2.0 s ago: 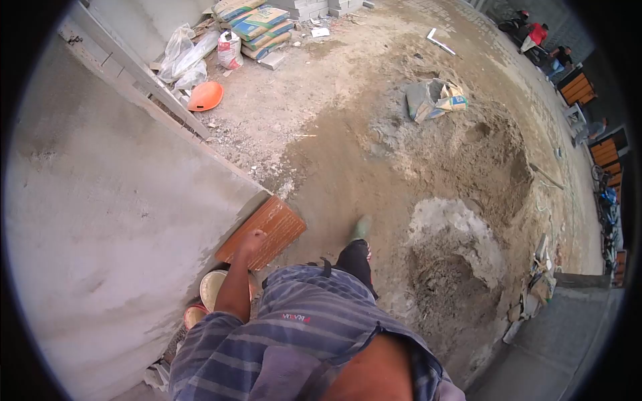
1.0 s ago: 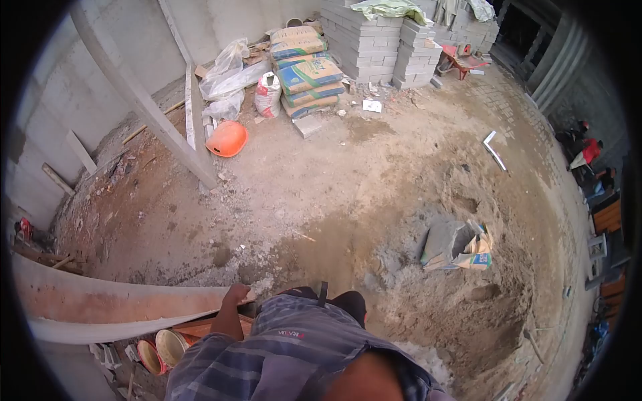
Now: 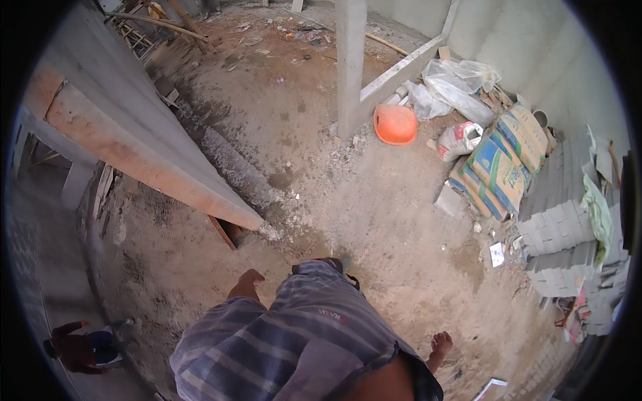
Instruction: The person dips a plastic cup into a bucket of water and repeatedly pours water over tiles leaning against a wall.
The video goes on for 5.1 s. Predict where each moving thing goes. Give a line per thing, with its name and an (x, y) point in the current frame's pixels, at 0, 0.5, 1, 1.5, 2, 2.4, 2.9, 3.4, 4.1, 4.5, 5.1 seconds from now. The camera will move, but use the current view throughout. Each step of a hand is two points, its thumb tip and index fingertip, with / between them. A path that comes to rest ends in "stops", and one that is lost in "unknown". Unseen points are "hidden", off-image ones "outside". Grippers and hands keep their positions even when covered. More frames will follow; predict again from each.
left hand: (265, 278)/(258, 283) (341, 194)/(335, 201) (304, 260)/(301, 267) (280, 202)/(280, 209) (260, 164)/(261, 168) (246, 124)/(247, 128) (253, 35)/(252, 39) (243, 51)/(243, 54) (260, 8)/(258, 10) (277, 10)/(276, 12) (297, 31)/(296, 32)
right hand: (443, 334)/(445, 331) (456, 309)/(457, 308) (467, 245)/(467, 243) (402, 202)/(402, 201) (342, 107)/(345, 109) (306, 61)/(307, 63) (330, 70)/(329, 69) (326, 20)/(327, 22) (315, 21)/(318, 24) (310, 9)/(312, 10) (306, 13)/(309, 14)

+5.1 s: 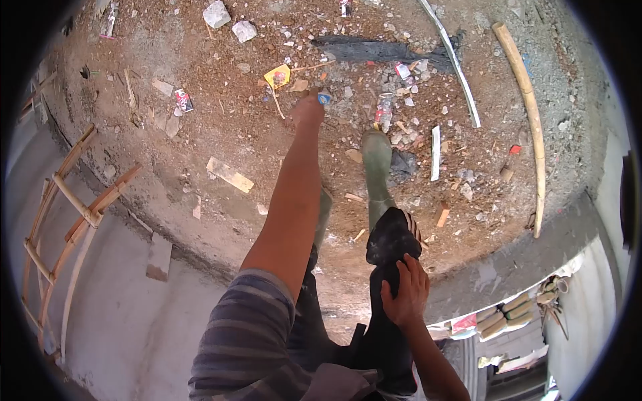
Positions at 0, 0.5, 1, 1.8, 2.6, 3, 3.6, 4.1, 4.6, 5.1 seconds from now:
plastic cup with blue label: (324, 99) (314, 160) hidden hidden hidden hidden hidden hidden hidden hidden
left hand: (318, 104)/(314, 95) (304, 178)/(300, 173) (236, 361)/(230, 357) (312, 359)/(316, 358) (339, 363)/(339, 362) (343, 361)/(345, 360) (348, 380)/(351, 376) (349, 365)/(350, 363) (356, 366)/(359, 364) (319, 360)/(318, 357)
right hand: (387, 283)/(401, 261) (389, 279)/(403, 260) (435, 307)/(450, 284) (385, 298)/(391, 291) (208, 312)/(208, 306) (189, 326)/(190, 325) (256, 342)/(254, 340) (291, 362)/(291, 359) (296, 345)/(295, 344) (313, 342)/(311, 340)

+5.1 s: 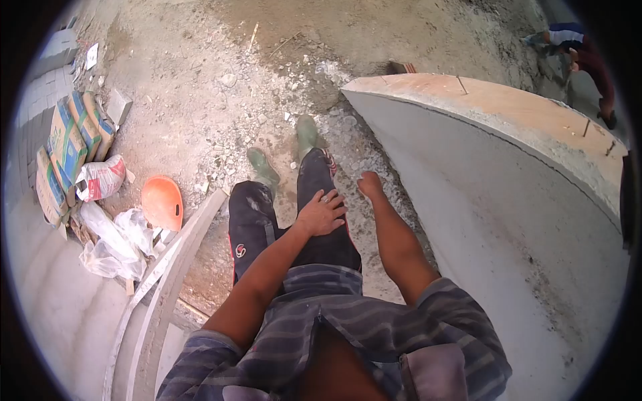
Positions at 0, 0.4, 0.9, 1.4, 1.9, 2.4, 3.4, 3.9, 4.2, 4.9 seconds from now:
clear plastic cup: hidden (347, 118) (347, 114) (330, 129) (391, 208) outside hidden hidden hidden (596, 82)
left hand: (340, 222)/(343, 207) (337, 232)/(345, 221) (322, 242)/(336, 229) (316, 215)/(323, 206) (162, 182)/(158, 175) outside/(194, 6) unknown
right hand: (359, 181)/(362, 178) (349, 136)/(350, 131) (349, 127)/(349, 125) (335, 135)/(338, 130) (399, 199)/(403, 196) (333, 15)/(332, 7) unknown

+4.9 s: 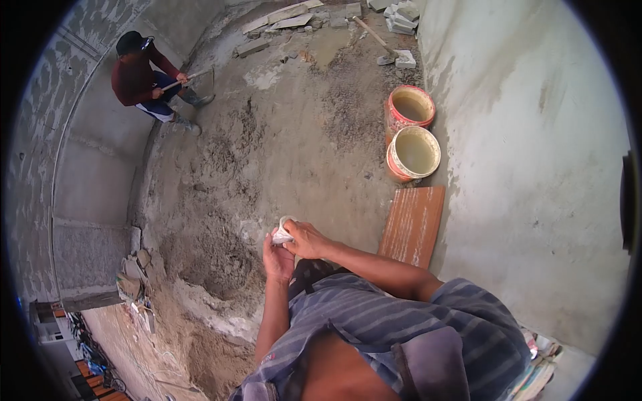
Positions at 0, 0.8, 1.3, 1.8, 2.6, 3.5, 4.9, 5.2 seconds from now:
clear plastic cup: (283, 232) (335, 93) (405, 37) (420, 65) (408, 116) (416, 114) (438, 199) (436, 233)
left hand: (266, 233)/(278, 227) (323, 83)/(334, 92) (365, 35)/(360, 53) (365, 96)/(360, 87) (363, 97)/(356, 91) (358, 107)/(352, 101) (356, 127)/(356, 119) (357, 127)/(357, 119)
right hand: (288, 241)/(288, 229) (341, 96)/(340, 94) (409, 42)/(405, 42) (425, 70)/(423, 71) (410, 118)/(410, 119) (410, 114)/(413, 114) (442, 203)/(438, 204) (438, 241)/(435, 241)

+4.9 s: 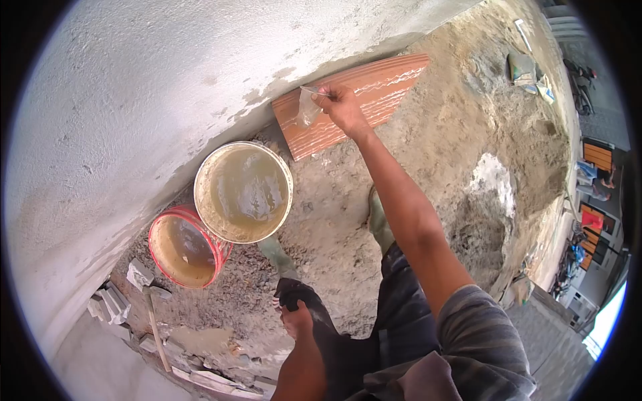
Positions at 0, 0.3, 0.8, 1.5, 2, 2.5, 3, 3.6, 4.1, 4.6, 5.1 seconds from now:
clear plastic cup: (309, 106) (370, 72) (309, 140) (245, 168) (263, 123) (384, 61) (250, 207) (249, 161) (258, 139) (301, 125) (245, 208)
right hand: (313, 95)/(317, 98) (383, 61)/(386, 66) (321, 125)/(323, 128) (249, 181)/(248, 177) (275, 113)/(275, 117) (397, 60)/(395, 62) (250, 201)/(253, 198) (254, 178)/(249, 172) (261, 149)/(258, 142) (305, 119)/(303, 116) (243, 205)/(243, 205)

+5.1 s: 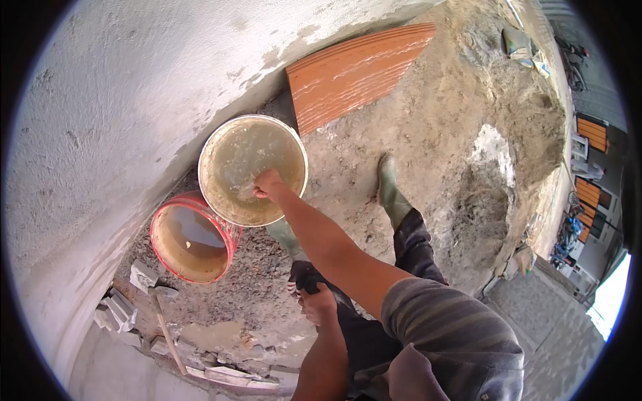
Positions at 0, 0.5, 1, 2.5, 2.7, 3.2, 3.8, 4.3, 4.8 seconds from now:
clear plastic cup: (255, 188) (260, 122) (259, 100) (262, 135) (290, 89) (284, 99) (307, 103) (298, 106) (288, 109)
right hand: (252, 185)/(251, 185) (267, 137)/(266, 132) (268, 105)/(268, 99) (273, 148)/(271, 143) (299, 100)/(297, 94) (295, 101)/(294, 96) (321, 91)/(319, 94) (268, 182)/(267, 175) (294, 117)/(290, 112)

